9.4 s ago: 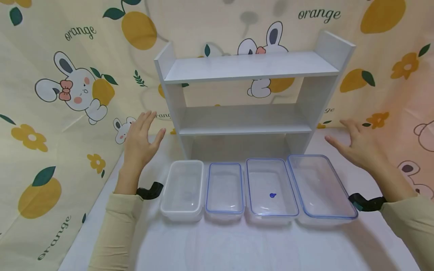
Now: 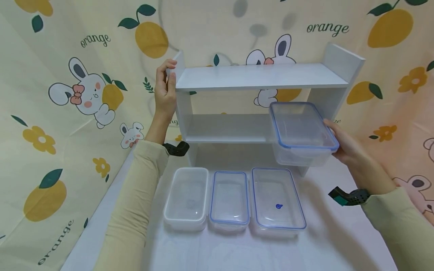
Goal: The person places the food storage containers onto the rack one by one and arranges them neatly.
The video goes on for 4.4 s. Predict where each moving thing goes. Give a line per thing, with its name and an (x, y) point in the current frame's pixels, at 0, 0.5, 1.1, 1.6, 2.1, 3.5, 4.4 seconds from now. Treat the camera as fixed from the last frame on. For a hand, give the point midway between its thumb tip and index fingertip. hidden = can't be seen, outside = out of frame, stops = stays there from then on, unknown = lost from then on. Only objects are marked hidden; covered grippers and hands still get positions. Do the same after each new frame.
large clear container with blue rim: hidden hidden (301, 129) (301, 129) (302, 129) (297, 118) (297, 118)

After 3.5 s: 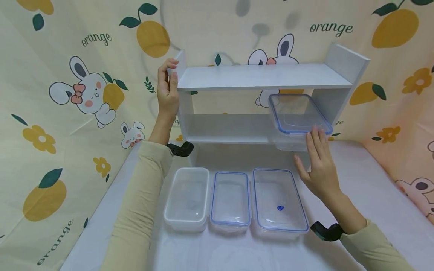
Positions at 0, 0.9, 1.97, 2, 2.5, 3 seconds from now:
right hand: (306, 146) (304, 169) (300, 196) (299, 197) (297, 199) (299, 197)

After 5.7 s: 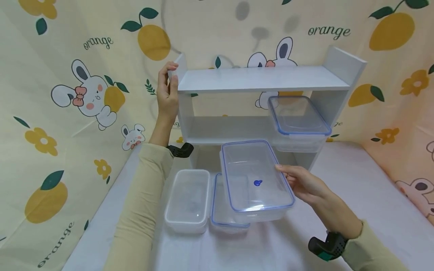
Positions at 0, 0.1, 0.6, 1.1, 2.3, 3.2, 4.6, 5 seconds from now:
clear container with blue valve on lid: (256, 178) (254, 176) (247, 166) (243, 159) (234, 150) (231, 145) (229, 132) (228, 127)
right hand: (280, 169) (278, 167) (272, 157) (270, 150) (260, 141) (259, 140) (255, 133) (254, 127)

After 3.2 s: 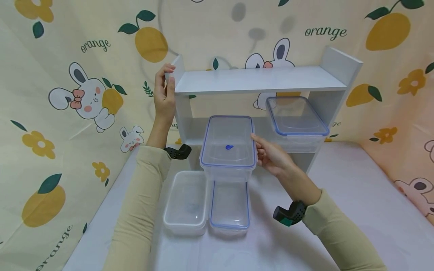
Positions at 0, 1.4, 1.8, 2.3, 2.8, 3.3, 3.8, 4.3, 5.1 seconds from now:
clear container with blue valve on lid: (229, 146) (227, 133) (226, 128) (226, 126) (225, 126) (225, 124) stops
right hand: (257, 141) (253, 134) (252, 129) (254, 131) (246, 146) (232, 147) (231, 147) (240, 161) (252, 182)

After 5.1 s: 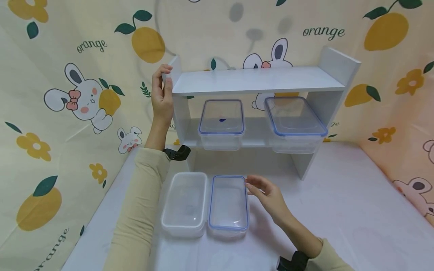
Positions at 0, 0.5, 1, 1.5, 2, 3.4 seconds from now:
small clear container with blue rim: (229, 205) (229, 205) (229, 205) (228, 206) (229, 205) (238, 203)
right hand: (250, 183) (255, 195) (249, 204) (247, 206) (248, 206) (259, 202)

